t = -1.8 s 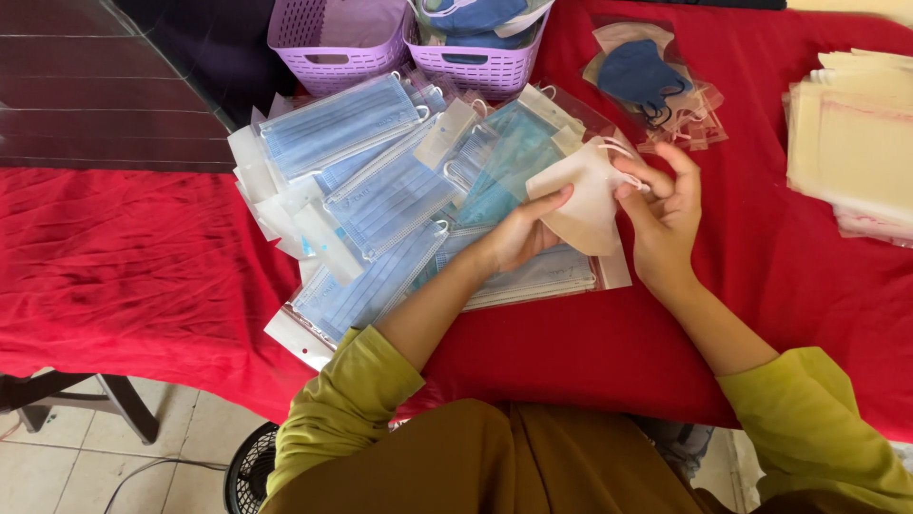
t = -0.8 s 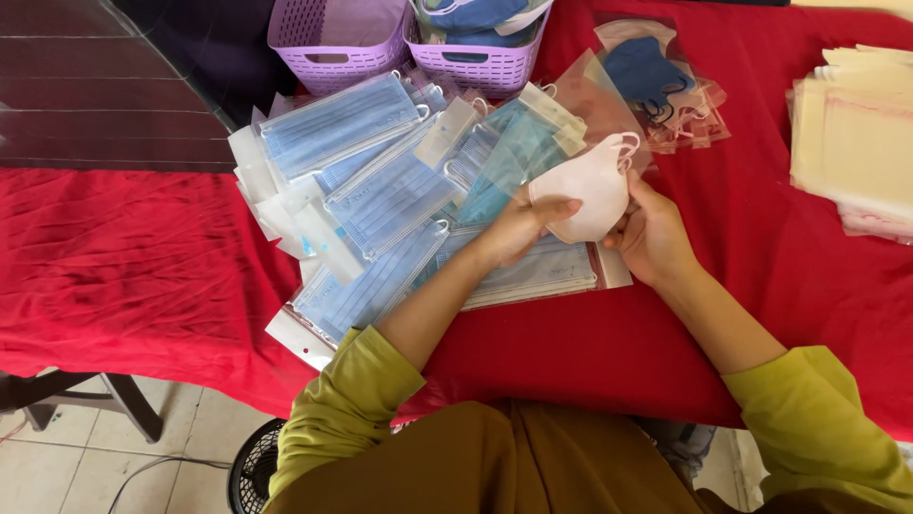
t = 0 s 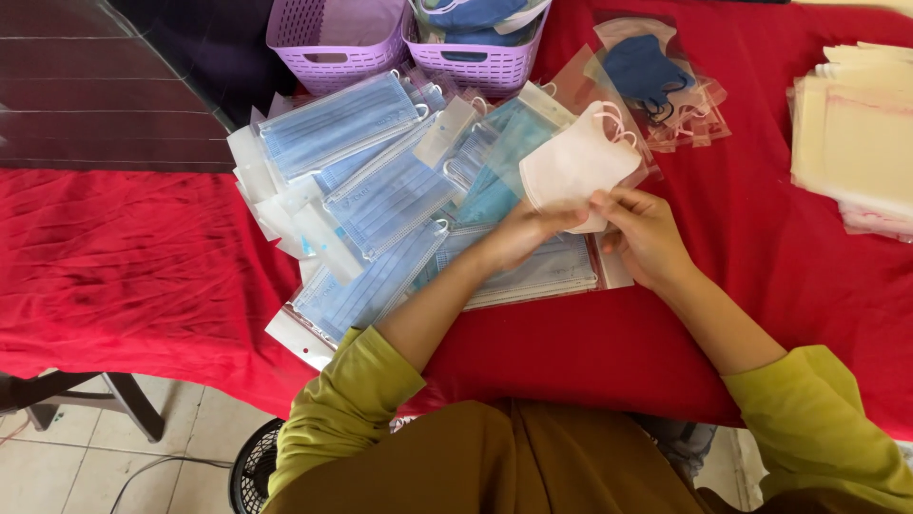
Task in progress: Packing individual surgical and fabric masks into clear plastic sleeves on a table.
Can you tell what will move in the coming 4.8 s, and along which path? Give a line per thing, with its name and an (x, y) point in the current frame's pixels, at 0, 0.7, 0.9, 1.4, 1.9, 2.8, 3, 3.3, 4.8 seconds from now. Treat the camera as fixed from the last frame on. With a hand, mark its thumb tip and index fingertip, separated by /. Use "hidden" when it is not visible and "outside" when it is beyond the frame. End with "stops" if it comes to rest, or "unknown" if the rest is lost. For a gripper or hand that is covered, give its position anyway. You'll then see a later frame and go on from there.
white fabric mask in clear sleeve: (578, 167) (587, 153) (582, 154) (575, 164) (550, 138) (676, 59) stops
lilac fabric mask: hidden hidden hidden hidden hidden outside outside outside (611, 213)
left hand: (592, 212)/(597, 194) (596, 203)/(614, 198) (597, 199)/(614, 192) (596, 199)/(596, 186) (559, 155)/(572, 158) (565, 156)/(564, 117) (558, 67)/(526, 16) (529, 3)/outside (603, 210)/(559, 230)
right hand: (595, 197)/(590, 203) (608, 192)/(602, 204) (605, 192)/(599, 201) (604, 191)/(598, 195) (668, 157)/(627, 158) (578, 219)/(608, 150) (565, 237)/(570, 180) (567, 238)/(572, 181) (830, 150)/(857, 133)

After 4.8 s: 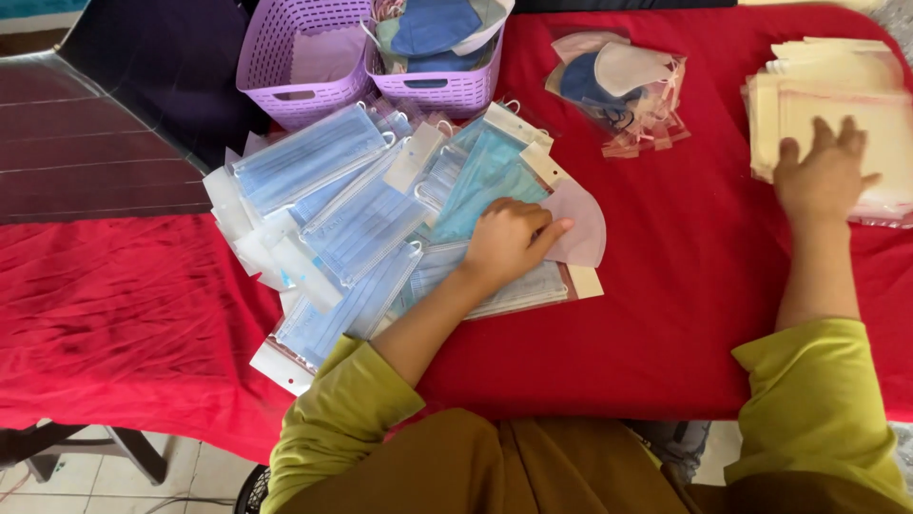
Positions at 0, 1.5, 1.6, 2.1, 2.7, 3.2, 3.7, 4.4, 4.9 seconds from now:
lilac fabric mask: (573, 224) (572, 233) (572, 233) (572, 233) (572, 233) (572, 233) (572, 233) (593, 245) (583, 213)
empty clear plastic sleeve: (842, 150) (602, 146) (569, 177) (569, 154) (579, 165) (577, 197) (568, 212) (537, 165) (509, 146)
left hand: (569, 221)/(530, 243) (522, 179)/(516, 149) (503, 167)/(496, 146) (534, 196)/(511, 152) (470, 146)/(507, 144) (528, 201)/(519, 165) (543, 213)/(553, 178) (507, 168)/(500, 148) (489, 161)/(481, 142)
right hand: (788, 143)/(812, 124) (602, 189)/(610, 182) (575, 214)/(571, 215) (595, 186)/(600, 184) (610, 182)/(597, 187) (630, 178)/(623, 183) (624, 169)/(632, 168) (579, 227)/(589, 213) (604, 217)/(601, 146)

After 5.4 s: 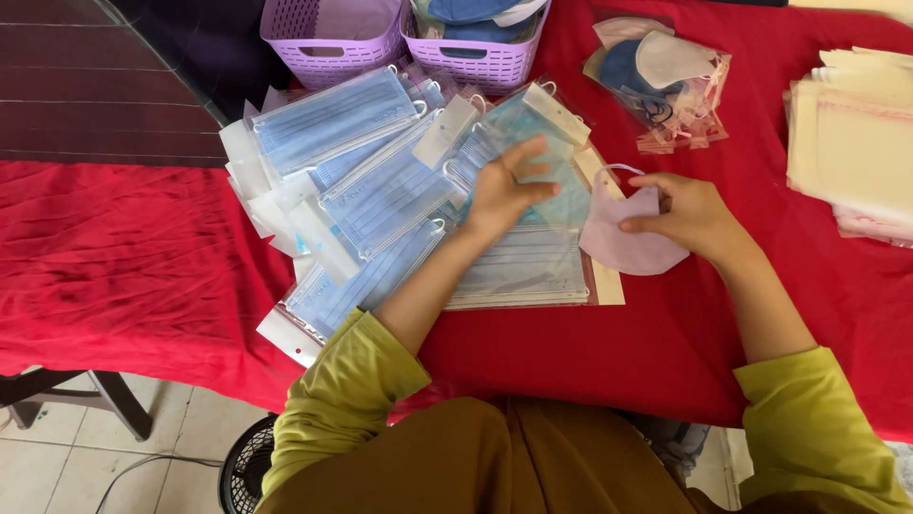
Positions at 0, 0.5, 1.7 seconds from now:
lilac fabric mask: (629, 233) (629, 209) (613, 185)
empty clear plastic sleeve: (531, 160) (548, 150) (551, 145)
left hand: (559, 186)/(542, 139) (540, 157)/(529, 129) (554, 159)/(534, 120)
right hand: (621, 227)/(624, 189) (644, 194)/(650, 187) (642, 164)/(644, 158)

